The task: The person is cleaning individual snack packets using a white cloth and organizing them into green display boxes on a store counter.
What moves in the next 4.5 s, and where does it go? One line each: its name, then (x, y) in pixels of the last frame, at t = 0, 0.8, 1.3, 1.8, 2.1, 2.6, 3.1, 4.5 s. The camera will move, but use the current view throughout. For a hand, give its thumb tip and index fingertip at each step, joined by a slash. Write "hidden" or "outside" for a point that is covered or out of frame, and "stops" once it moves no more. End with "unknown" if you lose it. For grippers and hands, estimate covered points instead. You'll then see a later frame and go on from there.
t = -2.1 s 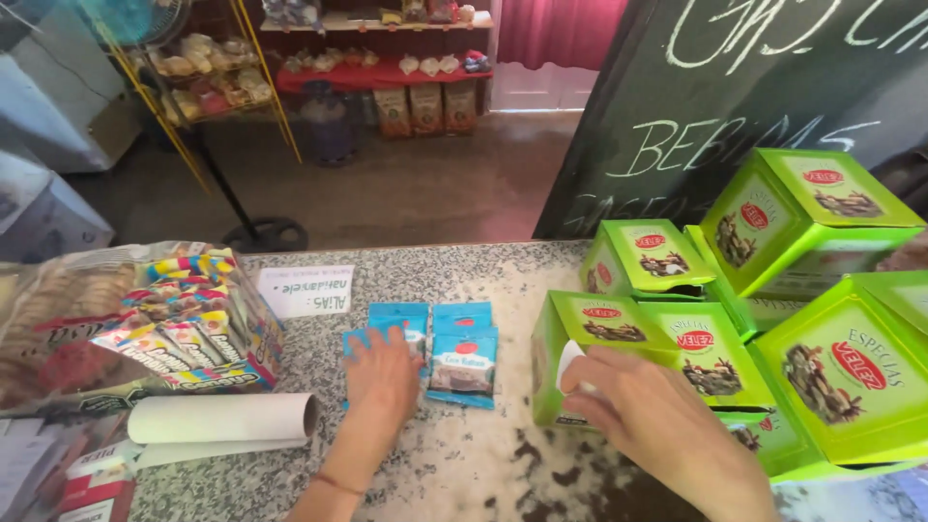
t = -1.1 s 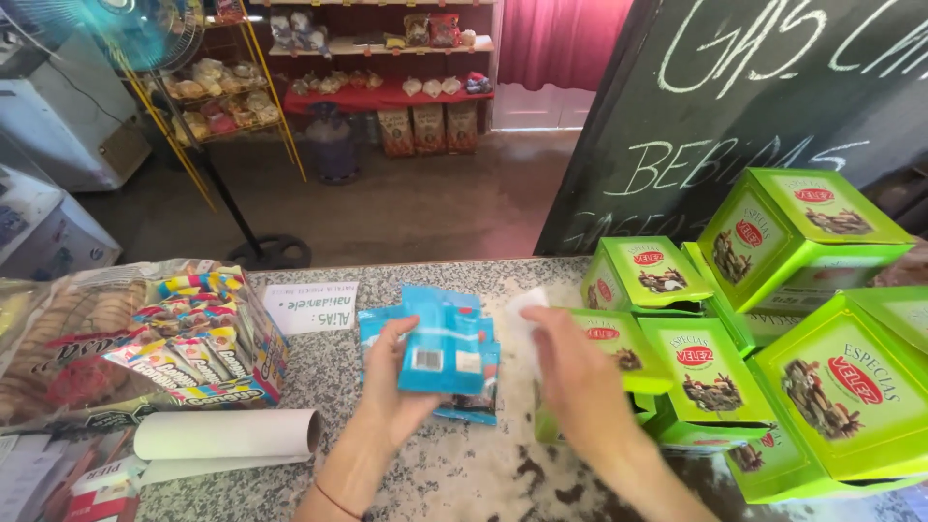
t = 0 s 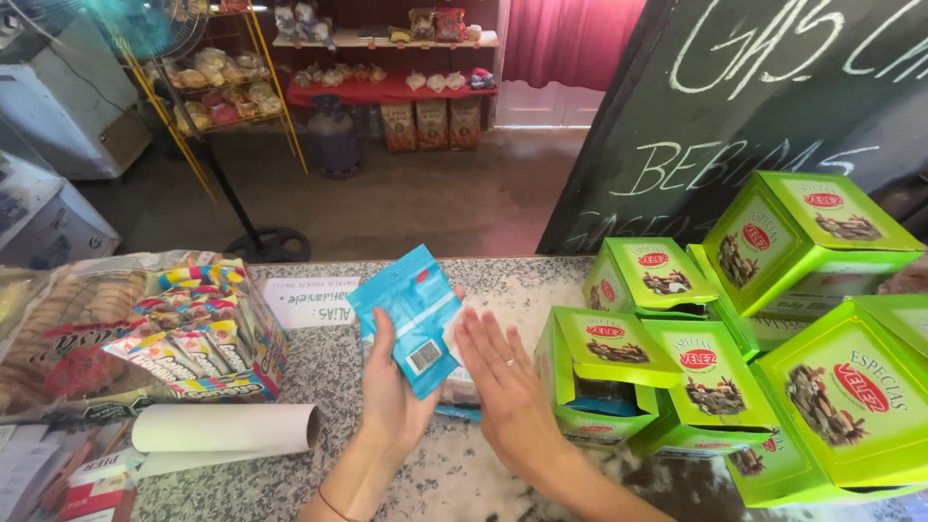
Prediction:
white cloth: (461, 328) (471, 316) (443, 338) (441, 341) (494, 301) (473, 330) (527, 358) (431, 368)
blue snack packet: (410, 319) (445, 331) (459, 325) (494, 341) (467, 352) (465, 327) (465, 362) (433, 316)
left hand: (381, 306)/(439, 283) (402, 330)/(435, 315) (373, 341)/(451, 319) (399, 343)/(481, 318) (409, 351)/(493, 325) (444, 339)/(453, 289) (456, 335)/(407, 349) (391, 317)/(468, 323)
right hand: (501, 381)/(461, 330) (440, 416)/(471, 319) (435, 457)/(445, 343) (428, 474)/(436, 350) (456, 414)/(493, 304) (479, 374)/(476, 324) (488, 358)/(505, 355) (483, 407)/(434, 367)

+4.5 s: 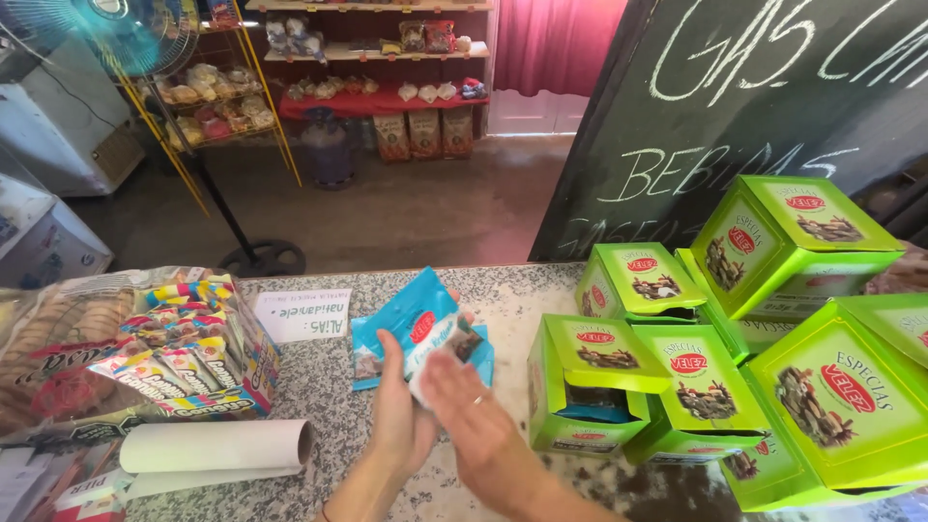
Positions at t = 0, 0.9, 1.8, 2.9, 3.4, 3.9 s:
white cloth: (423, 380) (422, 366) (489, 327) hidden hidden hidden
blue snack packet: (425, 328) (465, 349) (455, 383) (585, 487) (594, 374) (593, 382)
left hand: (382, 330)/(460, 334) (373, 342)/(479, 328) (441, 337)/(402, 358) (383, 325)/(391, 316) (393, 330)/(398, 320) (396, 329)/(401, 320)
right hand: (477, 418)/(426, 379) (410, 498)/(418, 373) (505, 372)/(471, 327) (599, 466)/(579, 444) (613, 368)/(593, 347) (621, 385)/(624, 369)

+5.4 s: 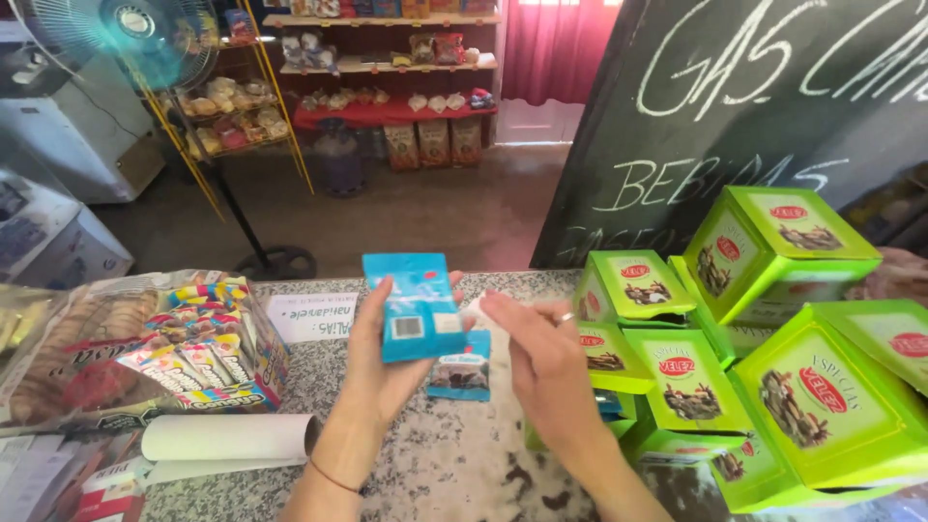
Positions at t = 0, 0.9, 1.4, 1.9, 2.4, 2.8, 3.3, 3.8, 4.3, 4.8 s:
white cloth: (473, 312) (444, 309) (408, 343) (445, 311) (462, 298) (427, 313) (468, 301) (523, 349) (466, 306) (450, 312)
blue snack packet: (413, 306) (396, 303) (416, 295) (436, 303) (448, 320) (488, 320) (454, 315) (474, 326) (416, 297) (412, 292)
left hand: (391, 279)/(439, 269) (367, 289)/(423, 256) (364, 294)/(449, 263) (374, 308)/(451, 294) (380, 318)/(479, 288) (388, 317)/(473, 295) (384, 319)/(454, 268) (467, 325)/(476, 309) (383, 291)/(376, 320) (379, 295)/(375, 323)
right hand: (510, 330)/(486, 298) (477, 353)/(443, 312) (440, 384)/(405, 351) (446, 364)/(443, 310) (430, 394)/(465, 293) (415, 444)/(420, 327) (453, 357)/(471, 292) (494, 325)/(492, 304) (475, 339)/(472, 305) (484, 354)/(447, 318)

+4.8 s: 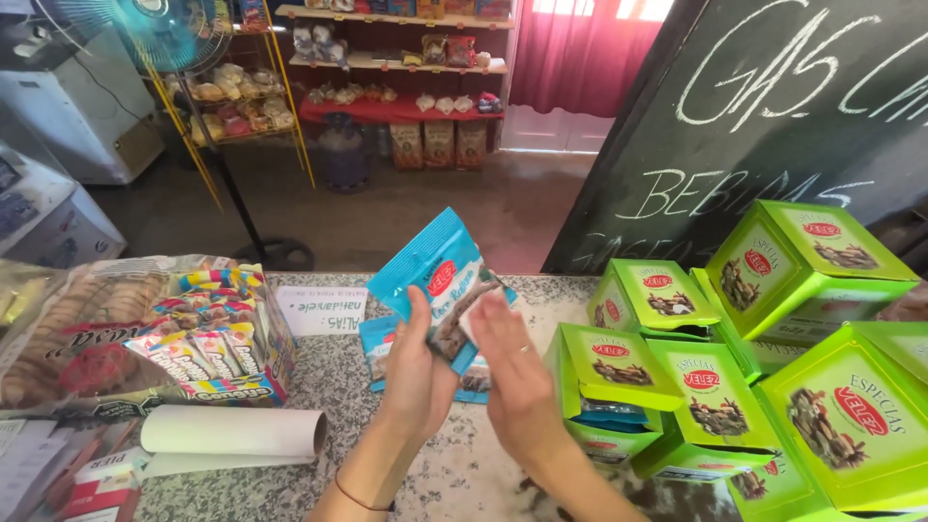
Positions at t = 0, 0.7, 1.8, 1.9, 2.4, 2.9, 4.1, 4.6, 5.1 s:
white cloth: (480, 312) (488, 306) (526, 284) (532, 285) (575, 329) (631, 439) hidden hidden (540, 337)
blue snack packet: (441, 289) (471, 300) (498, 353) (500, 350) (499, 349) (691, 513) (609, 380) (555, 354) (555, 354)
small green display box with open lid: (610, 391) (610, 391) (610, 391) (610, 391) (610, 391) (610, 391) (607, 389) (551, 358) (549, 346)
left hand: (410, 290)/(395, 319) (436, 291)/(492, 275) (498, 326)/(460, 322) (496, 321)/(479, 316) (450, 303)/(438, 307) (548, 373)/(562, 394) (561, 418)/(595, 399) (533, 383)/(539, 352) (483, 350)/(482, 335)
right hand: (511, 358)/(480, 318) (506, 354)/(486, 308) (527, 323)/(529, 271) (538, 322)/(538, 270) (564, 355)/(547, 317) (645, 477)/(597, 446) (625, 332)/(618, 327) (571, 346)/(553, 341) (562, 365)/(536, 359)

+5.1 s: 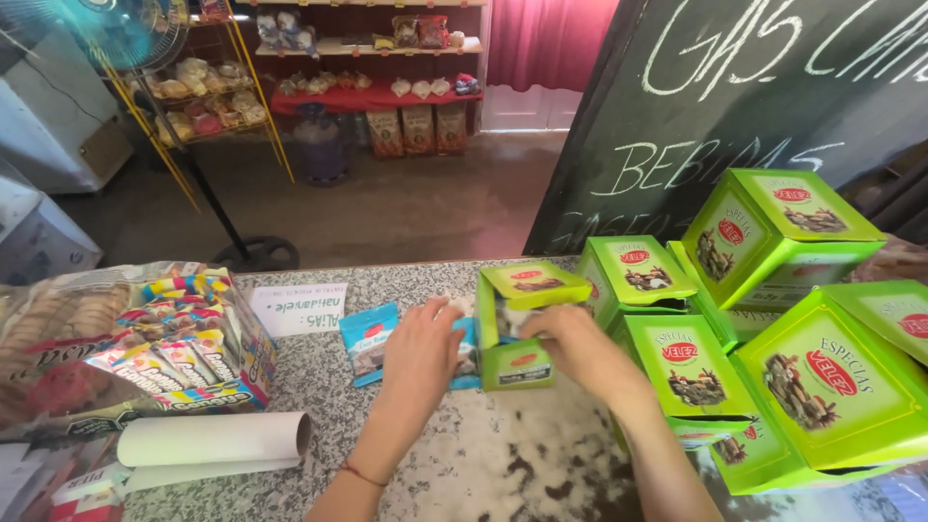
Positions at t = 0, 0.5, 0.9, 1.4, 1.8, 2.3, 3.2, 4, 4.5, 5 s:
white cloth: (518, 319) (518, 324) (525, 335) (516, 299) (508, 296) (512, 290) (500, 286) (499, 263) (510, 265) (462, 274)
blue snack packet: (463, 355) (441, 344) (435, 355) (454, 364) (435, 409) (438, 397) (458, 423) (427, 307) (454, 322) (388, 291)
left hand: (462, 337)/(461, 321) (475, 385)/(437, 343) (453, 369)/(440, 335) (403, 344)/(432, 326) (482, 402)/(461, 360) (460, 421)/(460, 373) (485, 428)/(475, 394) (442, 295)/(419, 271) (470, 304)/(479, 291) (387, 278)/(444, 253)
right hand: (541, 345)/(516, 341) (546, 350)/(520, 355) (543, 349)/(517, 344) (542, 314)/(525, 314) (539, 310)/(516, 309) (540, 307)/(515, 295) (523, 307)/(502, 288) (493, 307)/(488, 274) (510, 289)/(505, 280) (476, 327)/(449, 312)

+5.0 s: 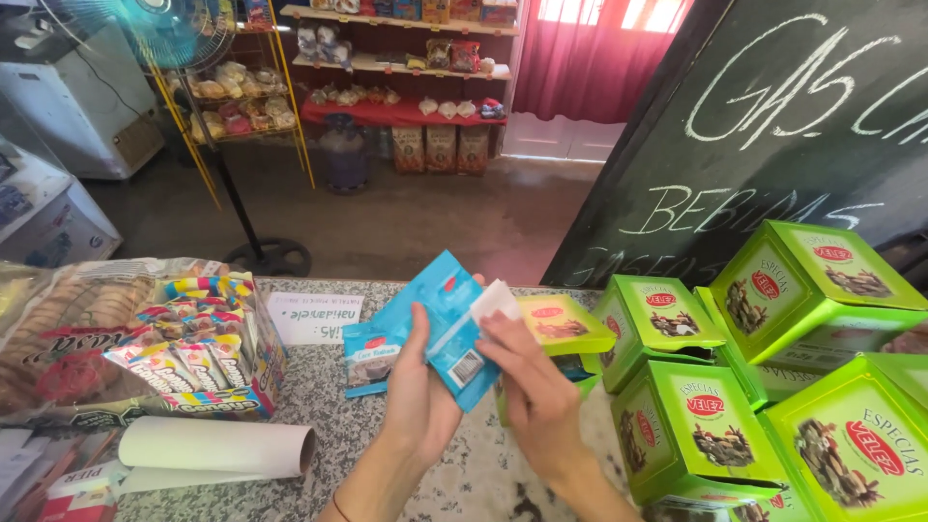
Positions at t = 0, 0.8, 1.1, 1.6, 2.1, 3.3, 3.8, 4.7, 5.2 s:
white cloth: (494, 304) (441, 354) (436, 363) (444, 355) (487, 310) (487, 313) (554, 369) (441, 368) (465, 348)
blue snack packet: (447, 328) (431, 313) (428, 309) (431, 312) (466, 329) (472, 339) (503, 346) (437, 300) (446, 312)
left hand: (419, 302)/(477, 280) (409, 300)/(461, 288) (404, 293)/(455, 268) (393, 297)/(465, 273) (416, 305)/(492, 290) (409, 332)/(479, 284) (507, 354)/(501, 340) (402, 303)/(414, 311) (432, 306)/(432, 317)
right hand: (503, 360)/(478, 342) (481, 389)/(444, 370) (480, 397)/(438, 377) (485, 391)/(446, 364) (517, 366)/(484, 320) (479, 382)/(487, 317) (521, 349)/(527, 331) (470, 397)/(438, 374) (495, 368)/(466, 344)

